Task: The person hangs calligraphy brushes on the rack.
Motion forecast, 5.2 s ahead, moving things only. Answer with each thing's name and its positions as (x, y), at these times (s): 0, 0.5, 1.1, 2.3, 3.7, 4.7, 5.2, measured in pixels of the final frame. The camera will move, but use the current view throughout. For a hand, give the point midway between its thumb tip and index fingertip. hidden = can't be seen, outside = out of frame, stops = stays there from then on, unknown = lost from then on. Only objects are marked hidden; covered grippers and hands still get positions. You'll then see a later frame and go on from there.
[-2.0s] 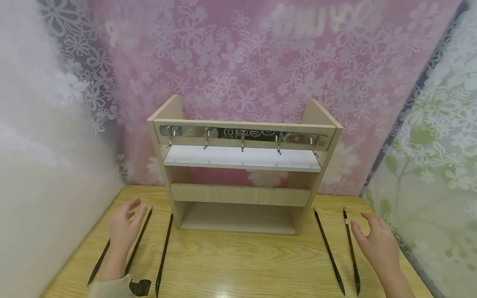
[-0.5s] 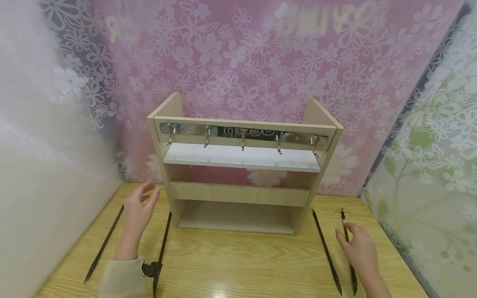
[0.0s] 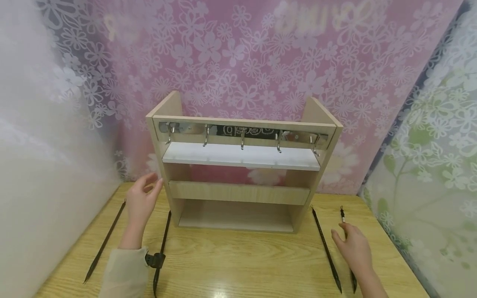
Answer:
black calligraphy brush: (326, 250) (326, 250) (326, 250) (326, 249) (331, 239) (338, 224) (333, 220)
left hand: (165, 177) (168, 164) (171, 160) stops
right hand: (340, 227) (333, 229) (331, 232) (327, 240) (335, 232) (342, 223) (336, 219)

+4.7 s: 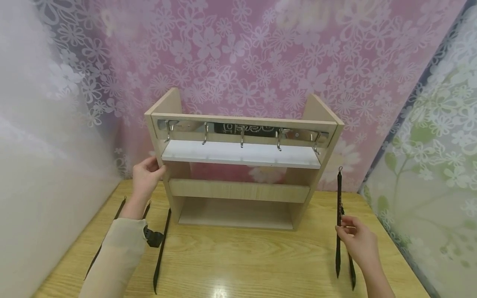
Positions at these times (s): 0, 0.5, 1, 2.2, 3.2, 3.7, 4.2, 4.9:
black calligraphy brush: (338, 223) (334, 219) (330, 216) (325, 214) (327, 213) (329, 212) (328, 211) (318, 206)
right hand: (342, 222) (336, 218) (331, 216) (327, 214) (329, 212) (331, 210) (330, 209) (320, 208)

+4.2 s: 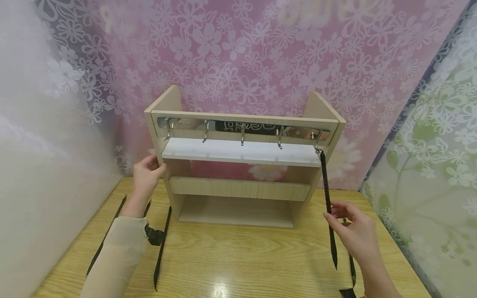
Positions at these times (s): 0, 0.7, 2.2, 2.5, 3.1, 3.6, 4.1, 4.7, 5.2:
black calligraphy brush: (329, 209) (318, 205) (304, 191) stops
right hand: (331, 208) (321, 206) (305, 197) (304, 195) (304, 195) (304, 195) (303, 194) (305, 195) (314, 200)

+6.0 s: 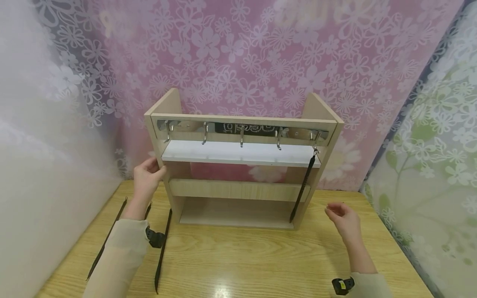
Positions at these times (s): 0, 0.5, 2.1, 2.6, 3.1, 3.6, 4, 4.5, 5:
brown calligraphy brush with white label: (350, 243) (350, 243) hidden hidden (348, 237) (348, 231) (346, 224) (343, 219) (336, 214)
right hand: (331, 206) (344, 213) unknown

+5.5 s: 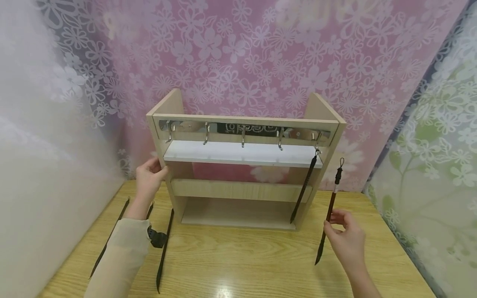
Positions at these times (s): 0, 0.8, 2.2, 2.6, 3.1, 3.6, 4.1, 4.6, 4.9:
brown calligraphy brush with white label: (329, 215) (306, 211) (283, 206) (282, 206) (281, 206) (277, 201) (276, 196) (273, 191) (273, 190)
right hand: (332, 217) (309, 214) (287, 208) (286, 208) (285, 207) (282, 203) (279, 199) (277, 195) (277, 194)

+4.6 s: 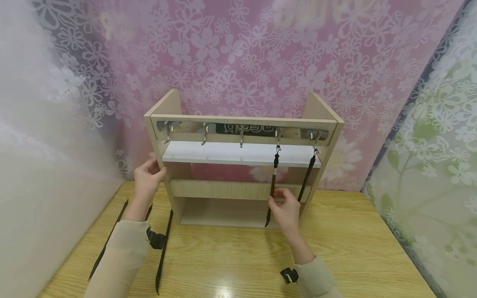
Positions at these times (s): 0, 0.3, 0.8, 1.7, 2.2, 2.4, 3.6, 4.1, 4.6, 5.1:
right hand: (276, 195) (276, 194) (275, 194) (275, 194) (277, 195) (280, 195) (324, 184) (330, 175) (324, 167) (320, 167)

